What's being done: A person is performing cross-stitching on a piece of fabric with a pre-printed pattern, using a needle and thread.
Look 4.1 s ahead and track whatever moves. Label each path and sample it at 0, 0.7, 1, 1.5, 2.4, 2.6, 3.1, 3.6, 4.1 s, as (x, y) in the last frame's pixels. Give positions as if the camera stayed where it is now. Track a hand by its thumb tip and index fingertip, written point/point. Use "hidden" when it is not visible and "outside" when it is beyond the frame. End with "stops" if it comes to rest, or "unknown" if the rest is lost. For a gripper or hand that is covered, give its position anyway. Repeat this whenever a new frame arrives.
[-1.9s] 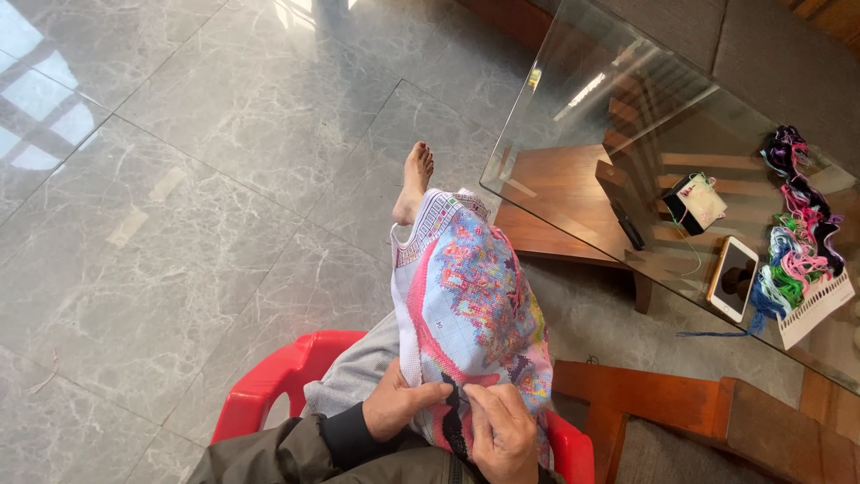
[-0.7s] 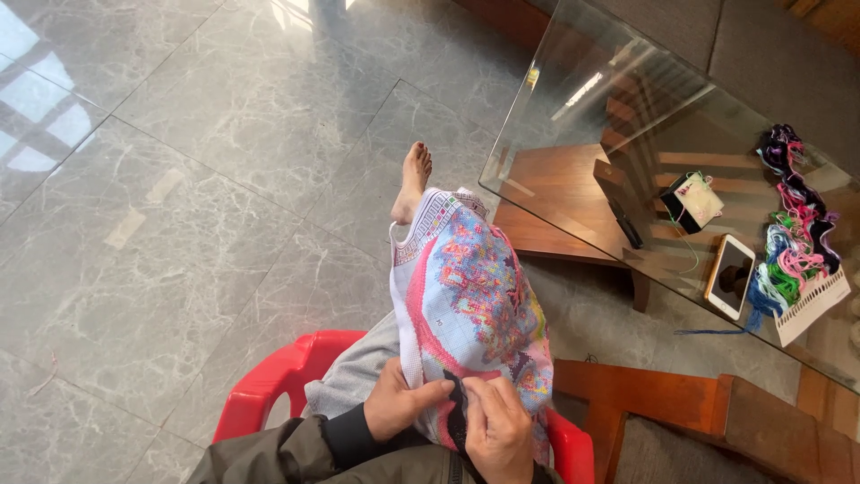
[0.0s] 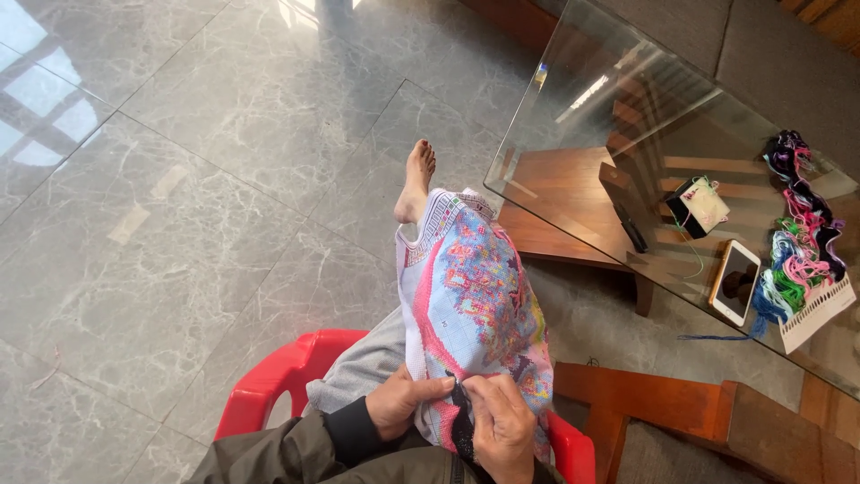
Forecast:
sewing needle with thread: (460, 382) (469, 380) (457, 383) (454, 364) (457, 372) (460, 376) stops
left hand: (452, 384)/(464, 357) (462, 398)/(470, 370) (461, 402)/(464, 376) (456, 399)/(457, 366) (459, 389)/(459, 345) (458, 387)/(459, 350) (456, 388)/(462, 352) (453, 384)/(459, 358) (453, 383)/(449, 378)
right hand: (469, 390)/(465, 380) (477, 389)/(472, 375) (469, 381)/(461, 382) (460, 347)/(457, 363) (470, 371)/(461, 370) (493, 373)/(469, 367) (496, 379)/(469, 369) (490, 377)/(470, 374) (479, 384)/(468, 378)

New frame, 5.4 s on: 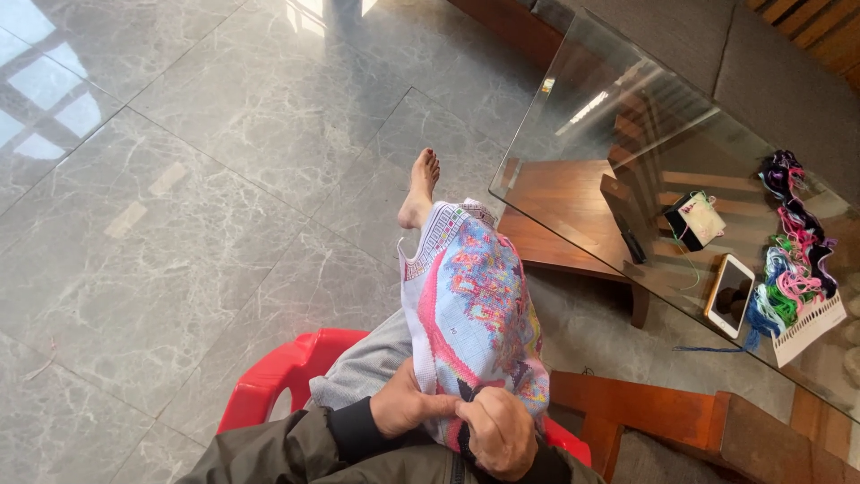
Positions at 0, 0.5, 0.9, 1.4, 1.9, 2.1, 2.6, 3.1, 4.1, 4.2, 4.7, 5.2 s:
sewing needle with thread: (458, 402) (460, 394) (474, 401) (455, 420) (471, 385) (470, 386) (469, 385) (469, 384) (468, 383) (468, 383) (472, 382) (468, 389)
left hand: (465, 406)/(468, 370) (467, 403)/(469, 368) (465, 404)/(469, 371) (463, 402)/(462, 374) (462, 401)/(465, 364) (462, 401)/(465, 366) (462, 401)/(465, 364) (463, 402)/(465, 385) (460, 384)/(471, 358) (459, 386)/(471, 359) (463, 382)/(474, 360) (467, 405)/(473, 373)
right hand: (467, 407)/(465, 404) (465, 404)/(466, 396) (477, 429)/(478, 418) (460, 440)/(450, 432) (491, 396)/(480, 382) (496, 395)/(480, 380) (497, 396)/(478, 380) (479, 397)/(473, 379) (486, 378)/(474, 378) (483, 379)/(473, 378) (484, 385)/(478, 377) (479, 392)/(477, 378)

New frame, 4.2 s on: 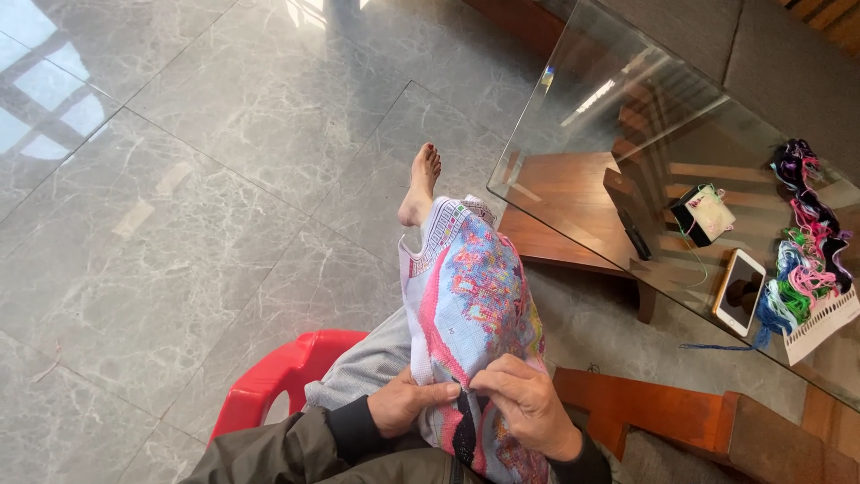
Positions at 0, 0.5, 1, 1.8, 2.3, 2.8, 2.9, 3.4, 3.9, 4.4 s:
sewing needle with thread: (466, 389) (470, 387) (466, 395) (448, 381) (460, 366) (459, 373) (461, 373) (464, 380) stops
left hand: (458, 391)/(470, 363) (461, 387)/(473, 364) (465, 411)/(472, 378) (458, 398)/(460, 365) (457, 400)/(462, 360) (457, 401)/(463, 361) (458, 402)/(463, 360) (460, 388)/(462, 351) (461, 396)/(465, 356) (460, 396)/(464, 360)
right hand: (482, 385)/(471, 384) (483, 390)/(476, 383) (477, 398)/(475, 384) (458, 381)/(456, 379) (471, 355)/(464, 361) (464, 371)/(458, 372) (465, 370)/(460, 370) (470, 371)/(466, 371) (496, 389)/(471, 376) (491, 389)/(470, 378)

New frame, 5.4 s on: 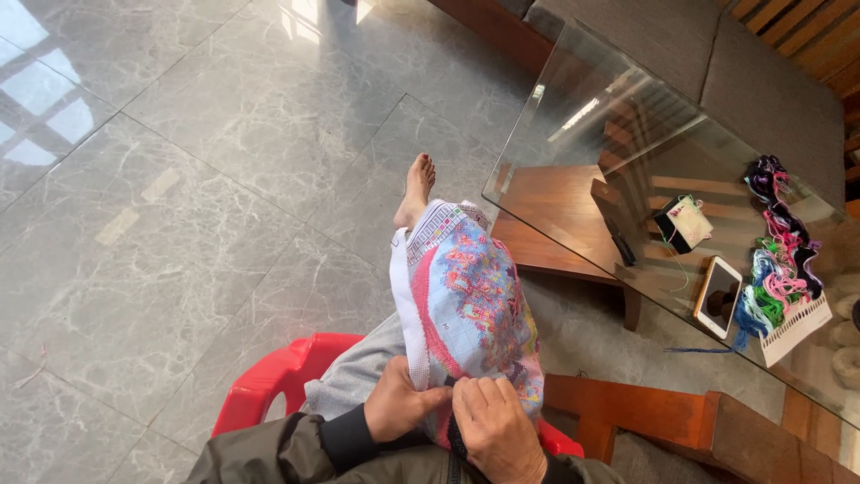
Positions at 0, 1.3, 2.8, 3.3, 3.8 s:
printed cross-stitch fabric: (465, 320) (464, 323) (465, 323) (475, 334) (471, 329)
left hand: (457, 389)/(445, 394) (454, 395)/(459, 359) (476, 383)/(475, 378) (477, 375)/(473, 367) (455, 383)/(457, 371)
right hand: (462, 390)/(463, 380) (489, 385)/(468, 379) (486, 394)/(478, 382) (515, 376)/(513, 369) (555, 481)/(556, 453)

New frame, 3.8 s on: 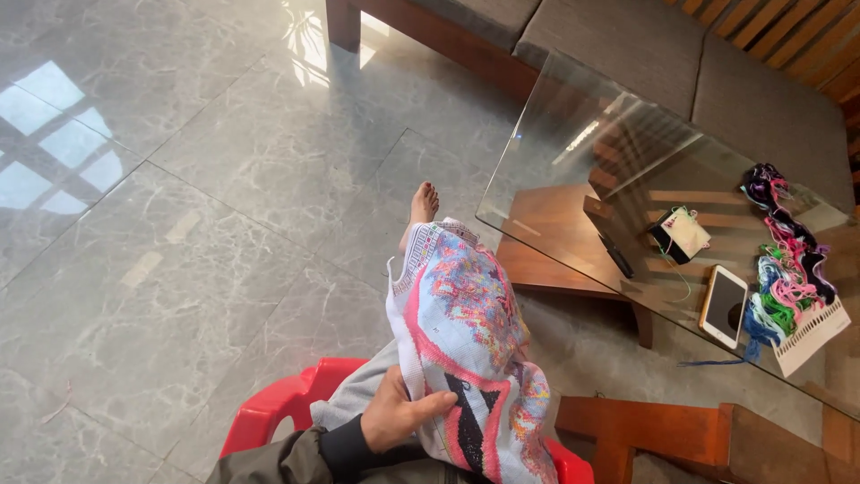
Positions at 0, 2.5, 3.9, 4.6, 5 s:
printed cross-stitch fabric: (468, 342) (514, 337) (509, 337) stops
sewing needle with thread: hidden hidden (550, 377) (532, 378) (532, 379)
left hand: (454, 395)/(456, 384) (540, 378)/(546, 367) (524, 356)/(534, 345) (520, 368)/(511, 354) (520, 371)/(508, 358)
right hand: outside/(575, 476) (574, 389)/(570, 374) (565, 394)/(556, 380) (545, 395)/(538, 384) (545, 398)/(536, 386)

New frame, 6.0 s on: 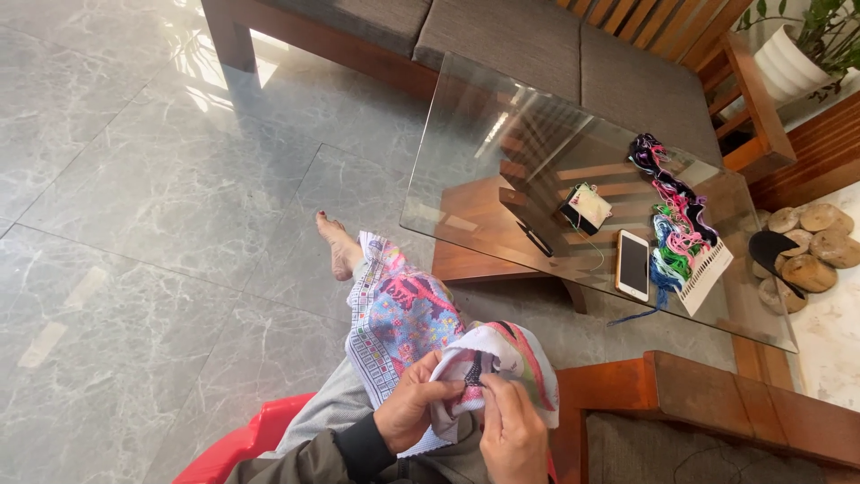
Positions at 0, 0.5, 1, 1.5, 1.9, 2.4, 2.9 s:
sewing needle with thread: (477, 380) (472, 388) (471, 375) (472, 380) (467, 387) (458, 394) (464, 400)
right hand: (485, 390)/(483, 379) (480, 388)/(485, 395) (475, 363)/(471, 381) (477, 374)/(479, 389) (469, 384)/(471, 394) (460, 397)/(462, 379) (468, 405)/(478, 405)

